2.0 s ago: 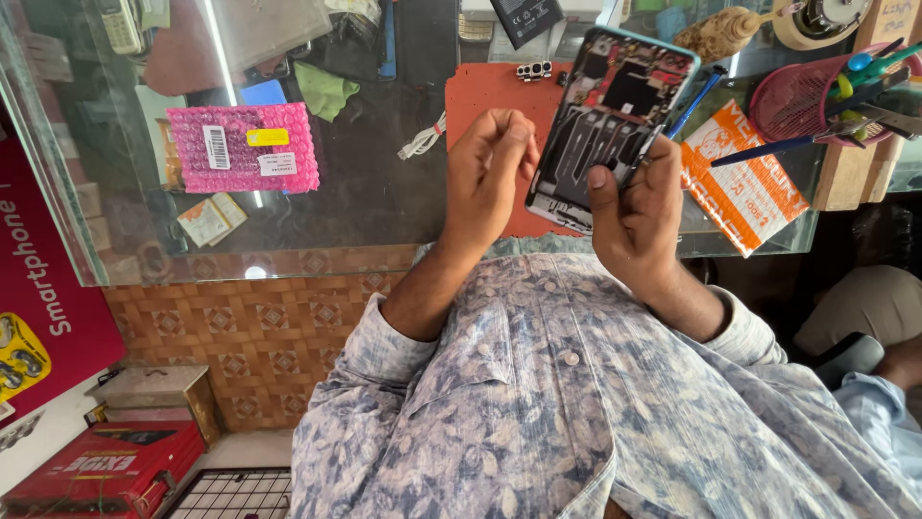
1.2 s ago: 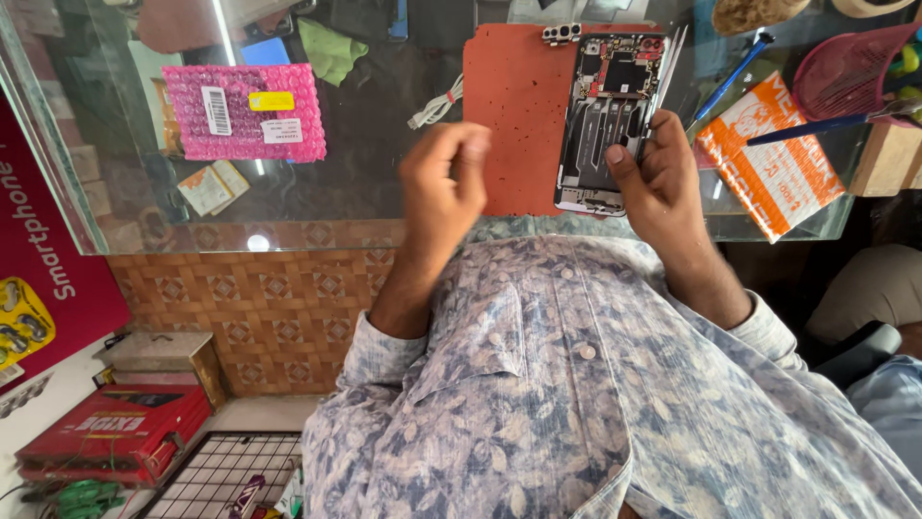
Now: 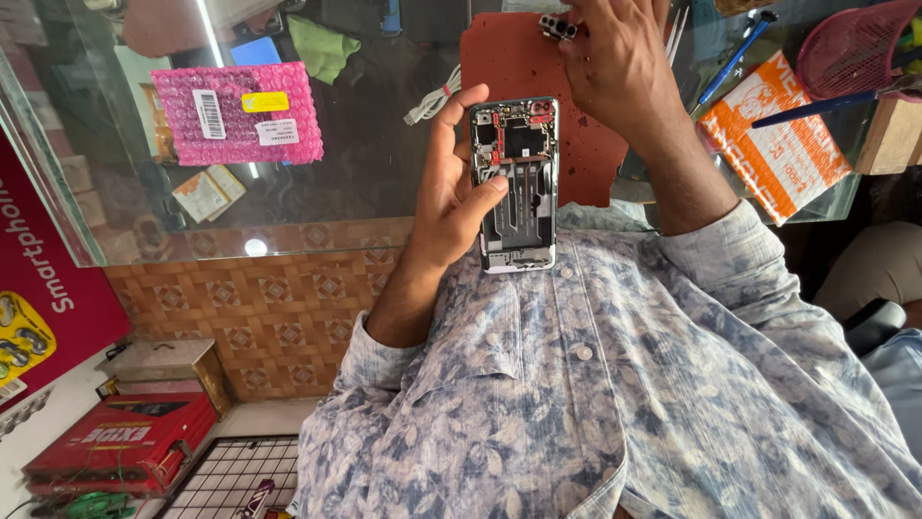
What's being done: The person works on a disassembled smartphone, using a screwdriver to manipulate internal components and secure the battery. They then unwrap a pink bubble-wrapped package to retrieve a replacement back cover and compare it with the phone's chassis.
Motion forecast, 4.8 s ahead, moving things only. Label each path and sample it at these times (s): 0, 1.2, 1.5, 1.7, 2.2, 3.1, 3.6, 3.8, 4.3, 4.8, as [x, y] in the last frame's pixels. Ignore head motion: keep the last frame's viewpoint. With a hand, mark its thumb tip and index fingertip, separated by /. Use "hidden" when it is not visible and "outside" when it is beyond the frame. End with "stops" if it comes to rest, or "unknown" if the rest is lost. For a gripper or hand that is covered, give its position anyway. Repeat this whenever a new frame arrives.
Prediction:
opened smartphone chassis: [516, 185] [557, 213] [558, 215] [558, 212] [556, 207] stops
triple-lens camera module: hidden [560, 164] [559, 156] [562, 147] [558, 137] [542, 135] [544, 134] [543, 134] [555, 136] [552, 136]
left hand: [504, 180]/[475, 89] [533, 180]/[545, 109] [543, 177]/[549, 111] [542, 172]/[551, 106] [528, 183]/[550, 107] [526, 182]/[547, 113] [527, 181]/[549, 102] [528, 179]/[550, 103] [537, 178]/[554, 113] [538, 180]/[555, 115]

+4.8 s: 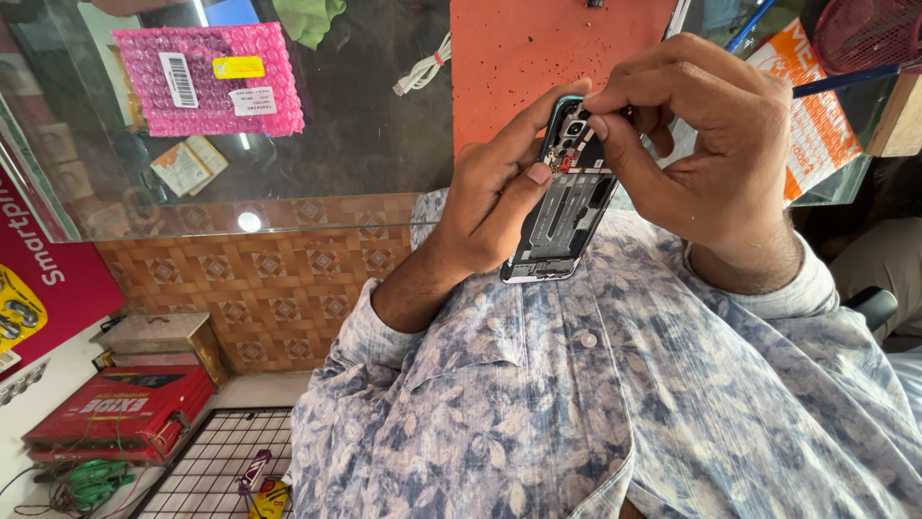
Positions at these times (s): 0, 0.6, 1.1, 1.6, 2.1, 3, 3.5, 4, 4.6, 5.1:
opened smartphone chassis: [563, 192] [566, 195] [572, 197] [577, 189] [577, 189] [580, 186] [581, 184] [574, 179] [586, 186] [589, 187]
triple-lens camera module: [572, 134] [571, 139] [576, 145] [587, 142] [587, 136] [578, 142] [586, 148] [597, 137] [592, 139] [584, 133]
left hand: [543, 165]/[563, 94] [546, 168]/[562, 90] [546, 177]/[567, 95] [555, 181]/[575, 89] [562, 178]/[574, 91] [562, 165]/[566, 85] [553, 158]/[566, 86] [546, 152]/[568, 90] [565, 167]/[574, 96] [572, 163]/[585, 101]
right hand: [598, 110]/[604, 98] [596, 118]/[601, 104] [583, 132]/[610, 110] [603, 121]/[629, 97] [610, 118]/[629, 109] [578, 186]/[611, 152] [567, 181]/[603, 131] [629, 147]/[632, 127] [611, 120]/[599, 121] [622, 133]/[636, 94]

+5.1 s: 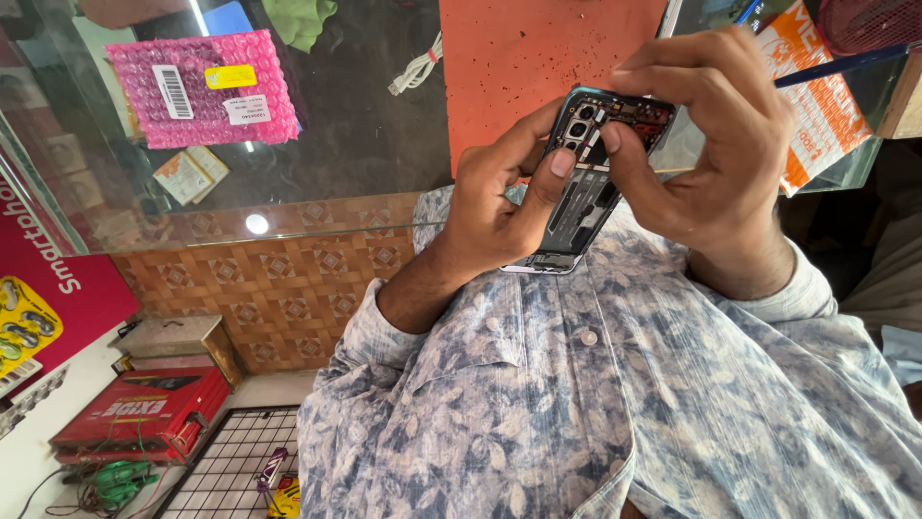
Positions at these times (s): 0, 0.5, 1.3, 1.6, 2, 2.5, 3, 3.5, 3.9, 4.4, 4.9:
triple-lens camera module: [578, 128] [584, 128] [594, 132] [598, 132] [594, 133] [572, 116] [576, 124] [574, 131] [575, 128] [588, 145] [596, 149]
left hand: [566, 159]/[578, 95] [564, 177]/[578, 98] [573, 180]/[580, 92] [574, 185]/[578, 96] [574, 178]/[580, 92] [557, 169]/[558, 92] [559, 183]/[554, 92] [556, 184]/[554, 97] [556, 180]/[558, 97] [566, 190]/[572, 105] [586, 185]/[583, 109]
right hand: [616, 127]/[628, 87] [596, 146]/[605, 77] [595, 168]/[603, 83] [590, 166]/[607, 84] [608, 167]/[613, 78] [597, 161]/[621, 70] [585, 157]/[625, 101] [589, 183]/[651, 113] [602, 181]/[659, 113] [600, 179]/[615, 111] [601, 164]/[637, 118]

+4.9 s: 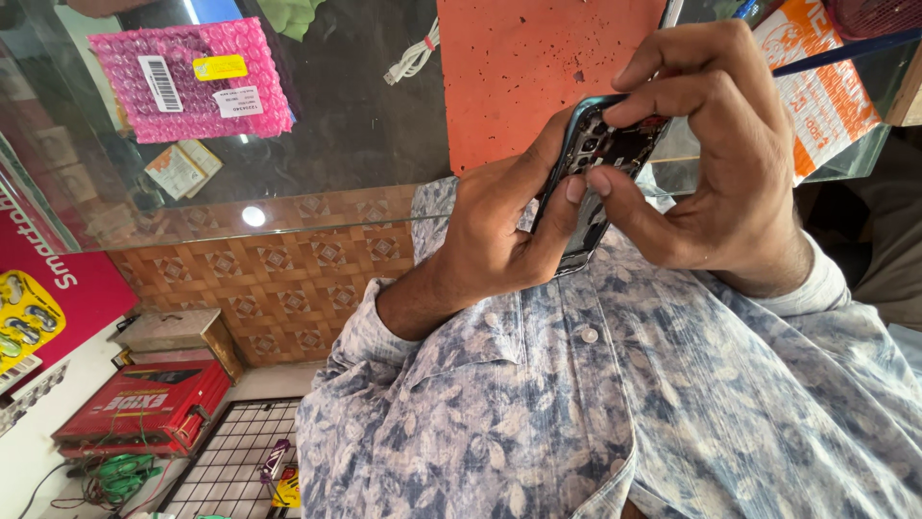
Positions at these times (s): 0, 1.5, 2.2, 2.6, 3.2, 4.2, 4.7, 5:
opened smartphone chassis: [592, 182] [575, 172] [576, 175] [590, 194] [590, 187] stops
triple-lens camera module: [588, 143] [570, 118] [575, 115] [624, 150] [602, 139] [578, 134] stops
left hand: [578, 179]/[574, 102] [559, 163]/[547, 87] [557, 169]/[549, 88] [561, 191]/[569, 117] [561, 186]/[563, 111] [569, 182]/[562, 102] stops
right hand: [593, 158]/[628, 111] [592, 110]/[612, 97] [604, 109]/[614, 92] [635, 141]/[674, 123] [620, 142]/[642, 119] [596, 124]/[618, 100] [604, 126]/[636, 104] [603, 126]/[631, 96]

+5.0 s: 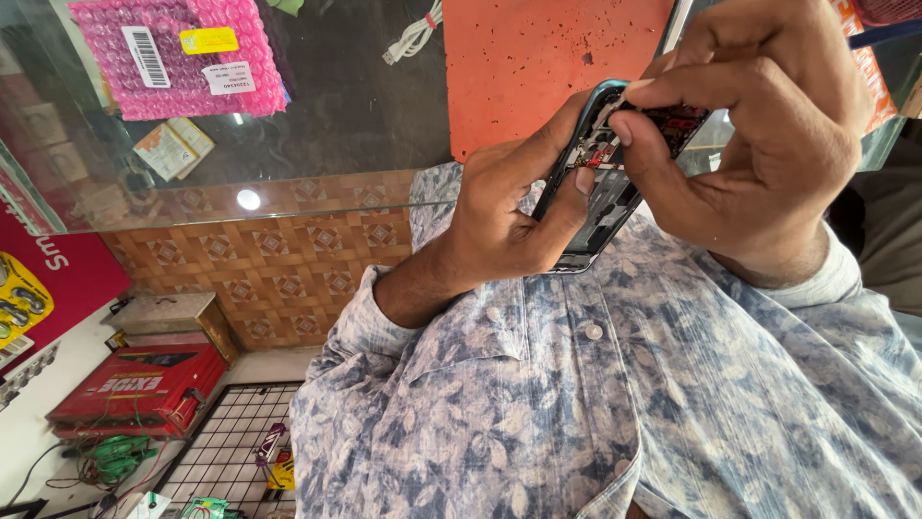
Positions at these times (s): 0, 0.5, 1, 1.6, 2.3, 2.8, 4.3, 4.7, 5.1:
opened smartphone chassis: [608, 176] [613, 174] [607, 170] [598, 169] [596, 168] [601, 171] [629, 152] [625, 151] [630, 159]
triple-lens camera module: [601, 128] [605, 125] [604, 122] [592, 123] [592, 126] [596, 126] [597, 152] [594, 153] [595, 168]
left hand: [583, 172]/[588, 86] [587, 169]/[590, 82] [585, 163]/[585, 77] [579, 156]/[584, 81] [542, 154]/[585, 90] [583, 151]/[593, 83] [583, 168]/[590, 113] [583, 174]/[588, 117] [589, 182]/[593, 130]
right hand: [625, 116]/[658, 84] [637, 110]/[671, 80] [636, 115]/[655, 92] [611, 117]/[639, 94] [619, 110]/[651, 90] [614, 115]/[653, 77] [621, 158]/[655, 94] [613, 157]/[653, 101] [620, 170]/[655, 111]

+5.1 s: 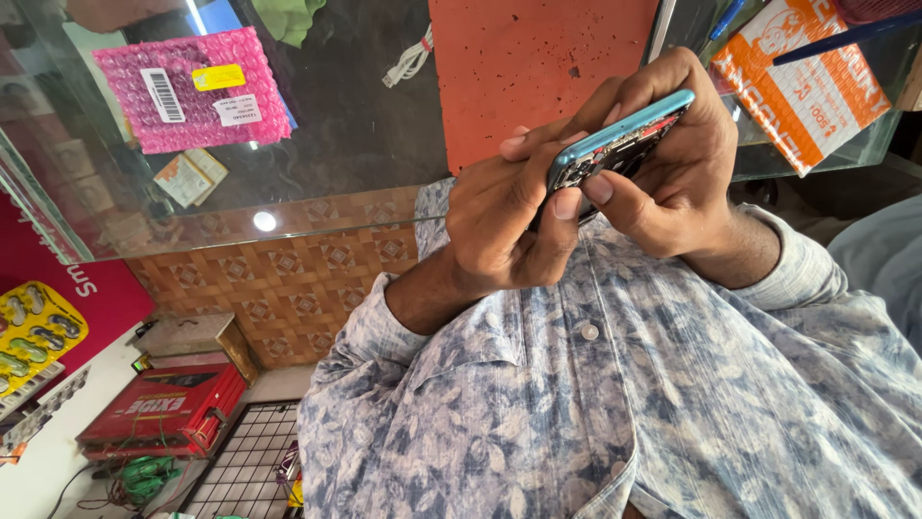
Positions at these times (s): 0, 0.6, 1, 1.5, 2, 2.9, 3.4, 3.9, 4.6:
opened smartphone chassis: [605, 161] [608, 163] [619, 159] [620, 158] [611, 155] [486, 148] [495, 151] [517, 158] [521, 165]
triple-lens camera module: [572, 172] [575, 178] [577, 176] [581, 174] [575, 166] [442, 103] [450, 104] [480, 120] [487, 127]
small black camera module: hidden hidden hidden outside outside outside [570, 30] [560, 85] [557, 103]
left hand: [568, 185]/[567, 135] [566, 186]/[575, 135] [579, 187]/[587, 141] [580, 184]/[588, 135] [574, 174]/[582, 121] [475, 93]/[472, 79] [488, 95]/[464, 55] [528, 97]/[496, 71] [543, 108]/[507, 81]
right hand: [596, 172]/[625, 114] [611, 166]/[624, 122] [613, 165]/[634, 133] [607, 164]/[631, 132] [602, 141]/[630, 125] [644, 15]/outside outside [586, 69]/[586, 52] [567, 86]/[576, 69]

